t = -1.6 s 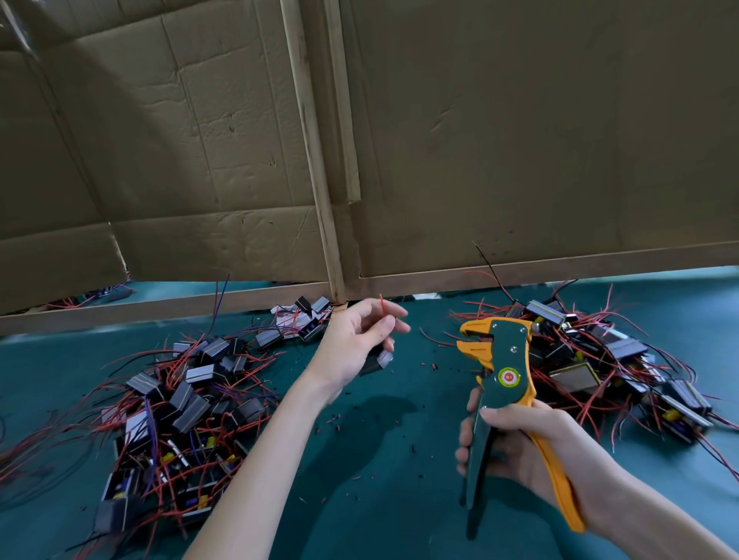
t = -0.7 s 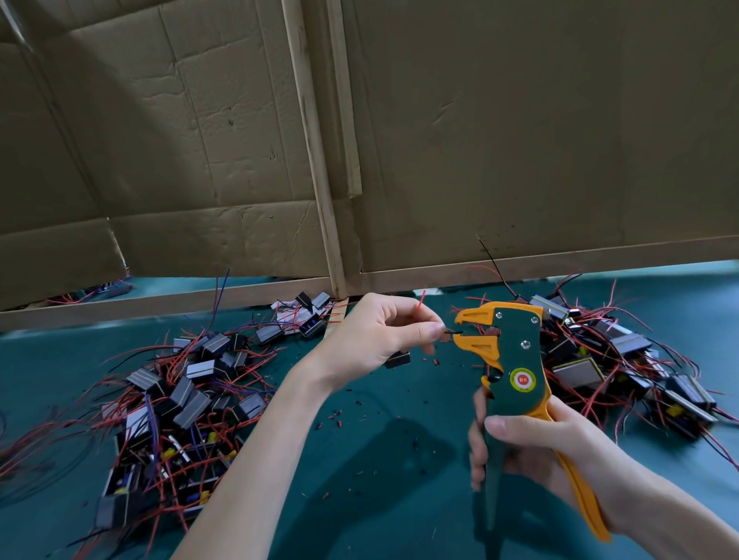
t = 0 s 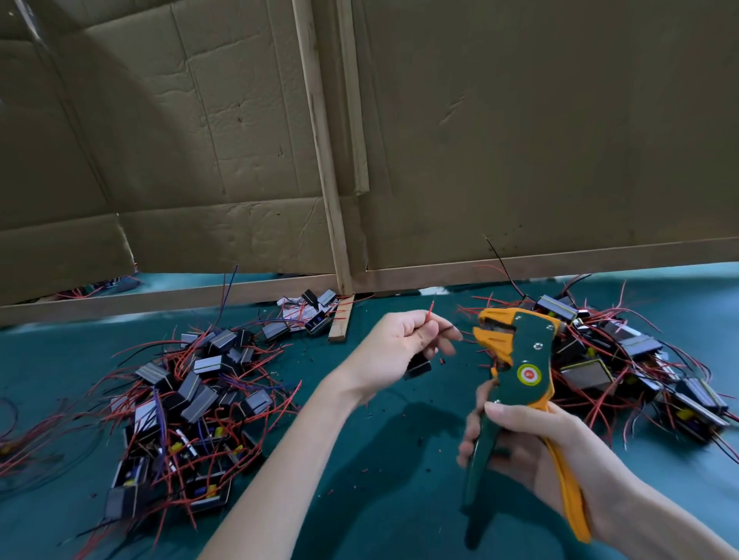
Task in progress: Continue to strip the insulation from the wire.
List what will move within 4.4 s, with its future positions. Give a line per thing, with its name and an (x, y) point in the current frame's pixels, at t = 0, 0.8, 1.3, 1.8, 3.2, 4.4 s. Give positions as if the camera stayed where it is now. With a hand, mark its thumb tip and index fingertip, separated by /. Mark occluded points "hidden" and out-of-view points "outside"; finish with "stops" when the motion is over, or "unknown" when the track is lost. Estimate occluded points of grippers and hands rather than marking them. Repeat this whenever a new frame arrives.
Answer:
small grey module with wires: (417, 365) (405, 366) (407, 366) (400, 364) (454, 345) (454, 345)
small grey module with wires: (275, 330) (275, 330) (275, 330) (275, 330) (282, 328) (364, 322)
left hand: (436, 325)/(460, 336) (450, 320)/(451, 326) (456, 329)/(461, 328) (439, 323)/(442, 331) (282, 335)/(271, 327) (380, 320)/(375, 322)
right hand: (483, 423)/(476, 418) (493, 438)/(473, 414) (485, 437)/(479, 427) (490, 447)/(464, 410) (498, 411)/(476, 399) (502, 403)/(481, 392)

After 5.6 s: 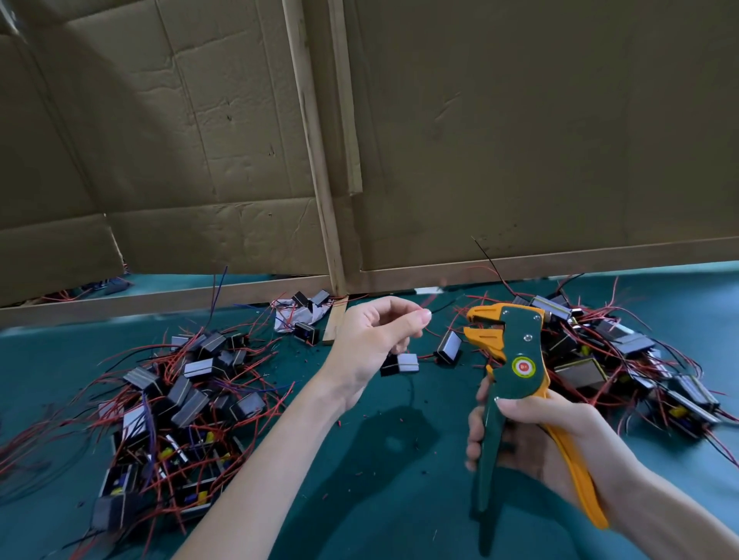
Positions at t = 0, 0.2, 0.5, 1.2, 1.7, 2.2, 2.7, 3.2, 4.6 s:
green and orange wire stripper: (521, 367) (522, 370) (519, 377) (524, 389) (534, 368) (526, 378) (527, 384) (526, 389) (527, 370)
small grey module with wires: (400, 364) (400, 364) (398, 369) (398, 378) (376, 379) (390, 385) (394, 391) (400, 397) (410, 344)
left hand: (427, 316)/(426, 322) (441, 320)/(440, 325) (450, 329)/(446, 334) (438, 324)/(431, 330) (415, 320)/(425, 333) (438, 321)/(452, 342) (440, 327)/(449, 352) (443, 331)/(450, 359) (455, 283)/(470, 305)
right hand: (501, 424)/(472, 400) (506, 429)/(472, 401) (501, 439)/(470, 414) (470, 435)/(491, 450) (492, 420)/(476, 399) (487, 438)/(473, 416) (483, 436)/(476, 422) (483, 447)/(483, 438) (495, 431)/(471, 400)

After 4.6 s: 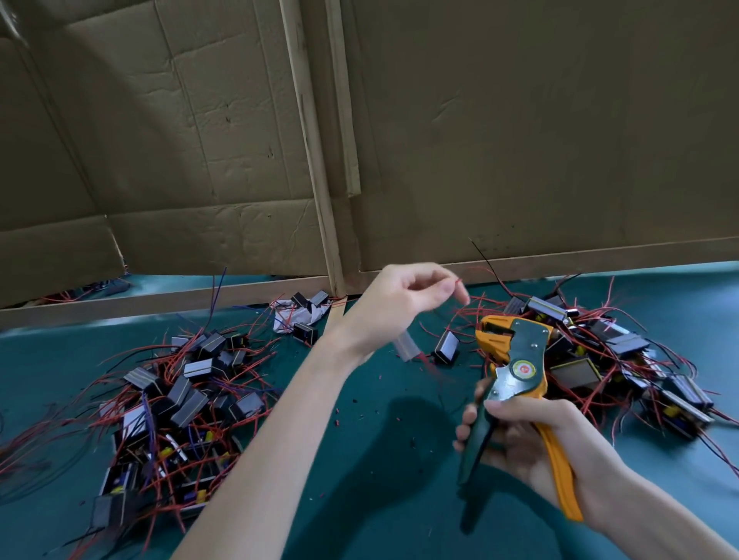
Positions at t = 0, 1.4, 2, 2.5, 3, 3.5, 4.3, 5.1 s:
small grey module with wires: (405, 345) (584, 299) stops
small grey module with wires: (248, 405) (251, 412) (393, 373) (394, 389) (405, 418) (401, 383) (404, 385) (403, 392)
left hand: (451, 285)/(465, 306) (248, 393)/(246, 395) (381, 383)/(411, 324) (375, 348)/(353, 385) (415, 383)/(410, 368) (406, 342)/(412, 330) (445, 329)/(448, 336) (452, 331)/(441, 352)
right hand: (488, 431)/(467, 401) (479, 426)/(463, 412) (485, 418)/(468, 402) (482, 418)/(467, 404) (481, 427)/(467, 404) (488, 413)/(472, 402) (478, 450)/(460, 425) (472, 438)/(472, 432)

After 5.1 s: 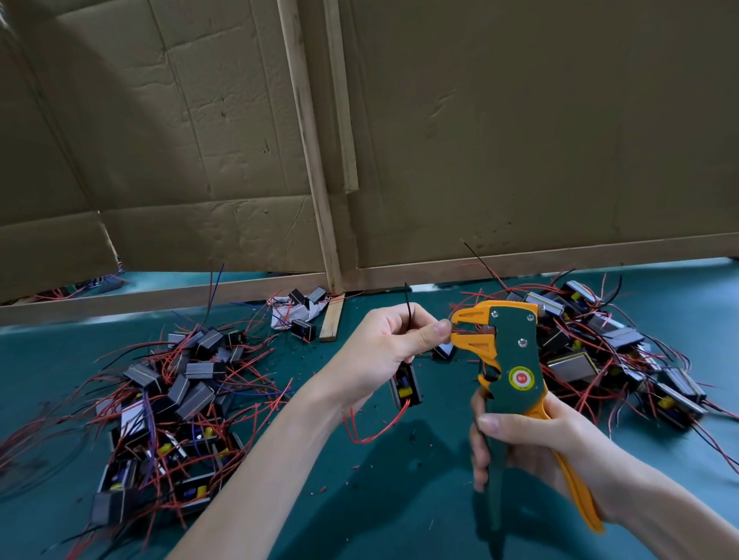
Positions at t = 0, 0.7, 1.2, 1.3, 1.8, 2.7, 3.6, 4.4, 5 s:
green and orange wire stripper: (517, 376) (527, 360) (515, 370) (516, 371) (520, 382) (524, 363) (527, 361) (523, 362) (520, 365)
small grey module with wires: (404, 384) (382, 399) hidden hidden hidden hidden (467, 316) stops
small grey module with wires: (210, 341) (210, 341) (210, 341) (210, 341) (210, 341) (210, 341) hidden (247, 252) (195, 224)
left hand: (452, 324)/(442, 345) (421, 325)/(434, 310) (445, 328)/(454, 328) (445, 326)/(455, 327) (445, 331)/(453, 337) (509, 222)/(514, 218) (239, 355)/(232, 342) (249, 262)/(250, 232) (204, 234)/(198, 207)
right hand: (473, 429)/(472, 424) (481, 412)/(467, 394) (476, 433)/(461, 411) (479, 437)/(464, 413) (469, 438)/(478, 438) (491, 410)/(470, 393) (492, 401)/(474, 387) (489, 406)/(470, 386) (487, 413)/(465, 390)

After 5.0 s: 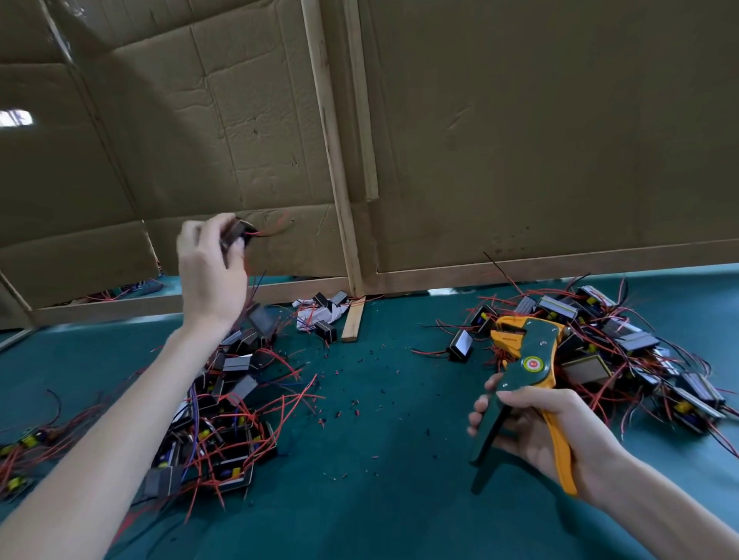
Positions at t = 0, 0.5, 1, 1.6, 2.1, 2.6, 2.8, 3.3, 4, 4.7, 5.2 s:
green and orange wire stripper: (531, 365) (530, 367) (536, 363) (528, 361) (526, 370) (533, 373) (534, 363) (536, 359) (521, 375) (524, 366) (518, 369)
small grey module with wires: (237, 234) (268, 245) (397, 322) (414, 350) (418, 369) (423, 382) (429, 383) (436, 380) (412, 366) (518, 325) (586, 298)
small grey module with wires: (262, 321) (314, 377) stops
left hand: (240, 242)/(236, 218) (252, 245)/(246, 207) (399, 290)/(422, 310) (444, 307)/(447, 315) (462, 325)/(463, 335) (449, 323)/(434, 329) (437, 318)/(428, 336) (454, 345)/(469, 344) (459, 335)/(458, 338) (422, 273)/(428, 277) (539, 271)/(546, 239)
right hand: (498, 409)/(479, 389) (495, 407)/(477, 389) (499, 403)/(482, 385) (497, 413)/(476, 395) (484, 424)/(472, 410) (471, 415)/(506, 442) (487, 410)/(478, 399) (502, 399)/(485, 390) (481, 425)/(478, 421) (476, 419)/(472, 405) (489, 429)/(470, 408)

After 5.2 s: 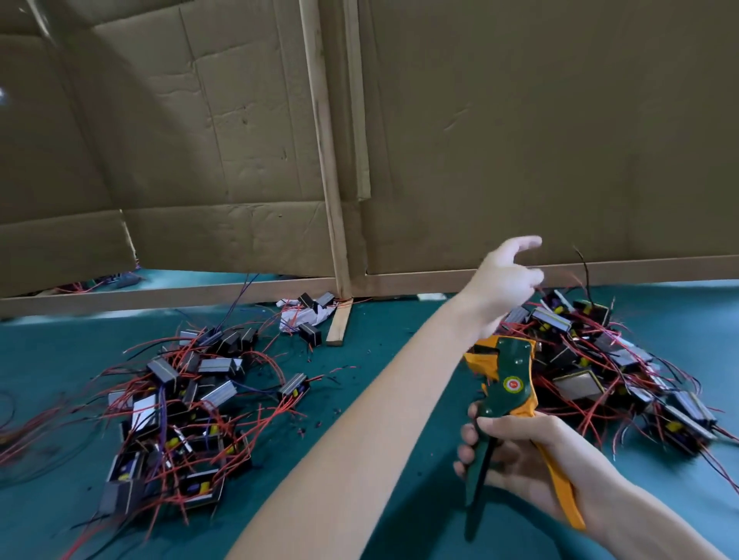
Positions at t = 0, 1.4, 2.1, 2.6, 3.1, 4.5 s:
small grey module with wires: (293, 386) (377, 378) (385, 388) (390, 395) (408, 381) (395, 393)
left hand: (534, 281)/(542, 248) (421, 338)/(435, 334) (455, 344)/(457, 355) (437, 348)/(446, 367) (432, 342)/(439, 336) (424, 355)/(417, 345)
right hand: (479, 448)/(458, 423) (469, 458)/(455, 431) (468, 450)/(467, 442) (471, 447)/(481, 459) (473, 437)/(465, 425) (469, 446)/(447, 432)

